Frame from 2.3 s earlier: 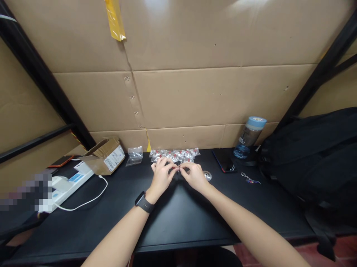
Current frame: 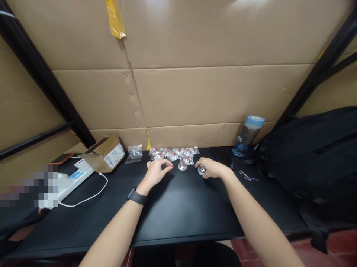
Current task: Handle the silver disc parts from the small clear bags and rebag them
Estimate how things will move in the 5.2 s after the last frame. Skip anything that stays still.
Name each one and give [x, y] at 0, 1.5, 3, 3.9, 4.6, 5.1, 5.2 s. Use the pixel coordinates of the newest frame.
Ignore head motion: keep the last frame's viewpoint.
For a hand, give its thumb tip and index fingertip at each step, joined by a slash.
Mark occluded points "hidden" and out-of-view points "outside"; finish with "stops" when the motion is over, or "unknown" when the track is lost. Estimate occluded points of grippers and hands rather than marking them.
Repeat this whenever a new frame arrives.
silver disc half: [201, 169] [181, 167] [181, 180] [183, 177] [178, 163] hidden hidden
small clear bag: [134, 154] [134, 154] [134, 153] [146, 165] [146, 165] [151, 159] [152, 165]
left hand: [172, 167]/[172, 168] [176, 165]/[177, 167] [143, 163]/[141, 160] [181, 173]/[182, 176] [176, 164]/[177, 163] [158, 161]/[161, 163] [148, 164]/[154, 163]
right hand: [206, 176]/[196, 168] [177, 171]/[180, 166] [188, 167]/[180, 165] [188, 167]/[188, 169] [181, 162]/[181, 161] [181, 168]/[180, 161] [182, 170]/[181, 162]

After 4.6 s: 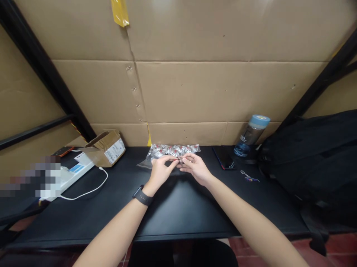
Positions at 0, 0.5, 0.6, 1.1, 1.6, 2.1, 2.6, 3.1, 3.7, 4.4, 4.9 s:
silver disc with red stem: [182, 161] [185, 164] [186, 163] [194, 167] [188, 171] [181, 172] [178, 172] [175, 170] [176, 164] [178, 169] [177, 171]
small clear bag: [146, 162] [152, 156] [153, 162] [177, 165] [179, 169] [176, 168] [175, 170] [175, 172] [177, 164] [178, 167] [178, 171]
left hand: [177, 161]/[178, 161] [159, 158]/[162, 160] [149, 160]/[155, 160] [173, 179]/[179, 174] [176, 187]/[184, 182] [174, 188]/[183, 181] [167, 189]/[181, 183] [164, 174]/[170, 174] [171, 165]/[169, 167] [172, 162]/[172, 163] [174, 173]/[170, 174]
right hand: [183, 160]/[183, 159] [183, 165]/[181, 159] [183, 168]/[183, 160] [193, 176]/[193, 170] [187, 180]/[188, 173] [185, 173]/[184, 169] [178, 171]/[180, 164] [179, 171]/[177, 165] [183, 166]/[183, 167] [185, 162]/[185, 163] [184, 171]/[185, 171]

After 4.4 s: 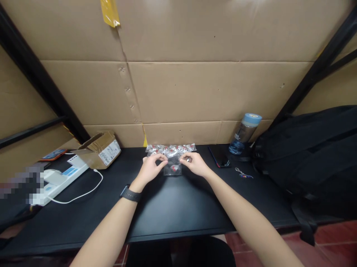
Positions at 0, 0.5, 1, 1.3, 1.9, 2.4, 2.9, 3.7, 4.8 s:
silver disc with red stem: [173, 168] [173, 170] [173, 166] [173, 166] [171, 163] [165, 159] [165, 159] [165, 159] hidden
small clear bag: [173, 166] [174, 170] [173, 165] [173, 165] [171, 164] [165, 160] [165, 160] [165, 160] hidden
small clear bag: hidden hidden hidden hidden hidden [184, 158] [184, 158] [184, 158] [180, 172]
left hand: [167, 162]/[167, 163] [170, 172]/[165, 173] unknown
right hand: [180, 161]/[180, 162] [179, 170]/[180, 170] [182, 168]/[181, 161] [181, 169]/[175, 166] [179, 162]/[176, 159] [196, 157]/[192, 153] [196, 159]/[197, 153] [198, 165]/[198, 158] [188, 158]/[187, 160]

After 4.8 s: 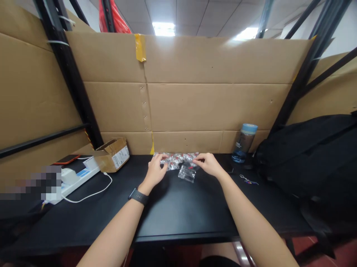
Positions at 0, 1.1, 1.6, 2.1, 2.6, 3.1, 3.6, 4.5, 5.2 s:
silver disc with red stem: hidden hidden hidden hidden hidden [173, 166] [167, 171] [180, 206] [180, 206]
small clear bag: hidden hidden hidden hidden [176, 172] [173, 171] [163, 159] [136, 167] hidden
silver disc with red stem: [190, 170] [192, 194] stops
silver disc with red stem: hidden [177, 166] [195, 193] stops
small clear bag: [188, 172] [172, 174] [142, 165] [138, 169] [138, 169] [138, 169] [138, 169] hidden hidden
small clear bag: hidden hidden hidden hidden hidden hidden hidden [176, 159] [179, 150]
left hand: [166, 164]/[168, 159] [173, 168]/[170, 158] [139, 161]/[137, 157] [172, 173]/[174, 164] [171, 165]/[173, 167] [168, 157]/[169, 160] [156, 150]/[157, 152] [176, 187]/[178, 181] [174, 162]/[172, 159]
right hand: [194, 162]/[193, 164] [181, 169]/[182, 161] [186, 167]/[185, 164] [182, 171]/[175, 168] [184, 170]/[181, 162] [187, 159]/[184, 158] [192, 160]/[189, 158] [179, 161]/[177, 162] [188, 147]/[185, 147]

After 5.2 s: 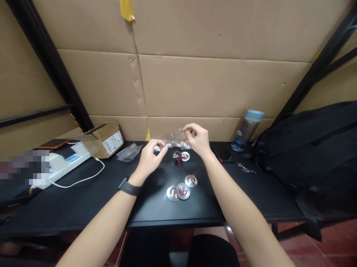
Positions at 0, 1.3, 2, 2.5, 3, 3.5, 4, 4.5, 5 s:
silver disc with red stem: hidden hidden [193, 139] [203, 177] stops
silver disc with red stem: hidden hidden hidden hidden [161, 150] [164, 153] [145, 164] [145, 164] [149, 163]
small clear bag: [176, 136] [127, 151] [127, 151] hidden hidden hidden hidden hidden hidden
small clear bag: hidden [158, 144] [161, 145] [160, 142] [161, 148] [164, 150] [158, 146] [134, 144] [132, 150]
left hand: [169, 149]/[167, 146] [155, 149]/[155, 151] [159, 151]/[158, 154] [157, 138]/[157, 139] [164, 148]/[162, 142] [163, 141]/[160, 134] [153, 133]/[151, 128] [131, 135]/[132, 131] [131, 156]/[133, 154]
right hand: [185, 133]/[182, 134] [193, 139]/[189, 139] [199, 130]/[197, 129] [198, 131]/[196, 128] [196, 132]/[194, 130] [196, 132]/[194, 130] [190, 134]/[188, 132] [164, 148]/[162, 144] [146, 174]/[139, 167]

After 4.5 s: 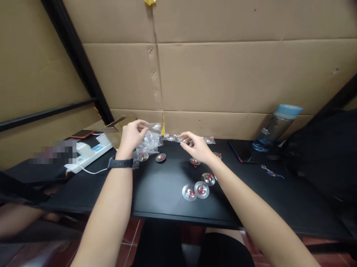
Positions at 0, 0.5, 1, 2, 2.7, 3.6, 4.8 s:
silver disc with red stem: [143, 156] [156, 157] [168, 157] [181, 159] stops
silver disc with red stem: [161, 157] [159, 159] [189, 156] stops
silver disc with red stem: hidden [208, 140] [210, 139] [214, 137] [215, 147] [208, 153] [208, 153]
silver disc with red stem: hidden hidden hidden hidden hidden [193, 139] [215, 140]
small clear bag: [209, 139] [209, 139] [211, 139] [216, 137] [218, 147] hidden hidden
small clear bag: hidden hidden [171, 137] [184, 138] [187, 140] [156, 139] [147, 140]
small clear bag: hidden hidden hidden [196, 140] [196, 140] [193, 139] [215, 139]
left hand: [149, 129]/[149, 125] [149, 150]/[150, 147] [176, 169]/[179, 164] [180, 136]/[180, 138] [185, 130]/[183, 128] [158, 127]/[159, 122] [171, 138]/[171, 142]
right hand: [182, 144]/[179, 140] [162, 168]/[156, 161] [198, 147]/[192, 145] [217, 136]/[216, 136] [218, 139]/[216, 135] [193, 135]/[189, 133] [217, 137]/[216, 136]

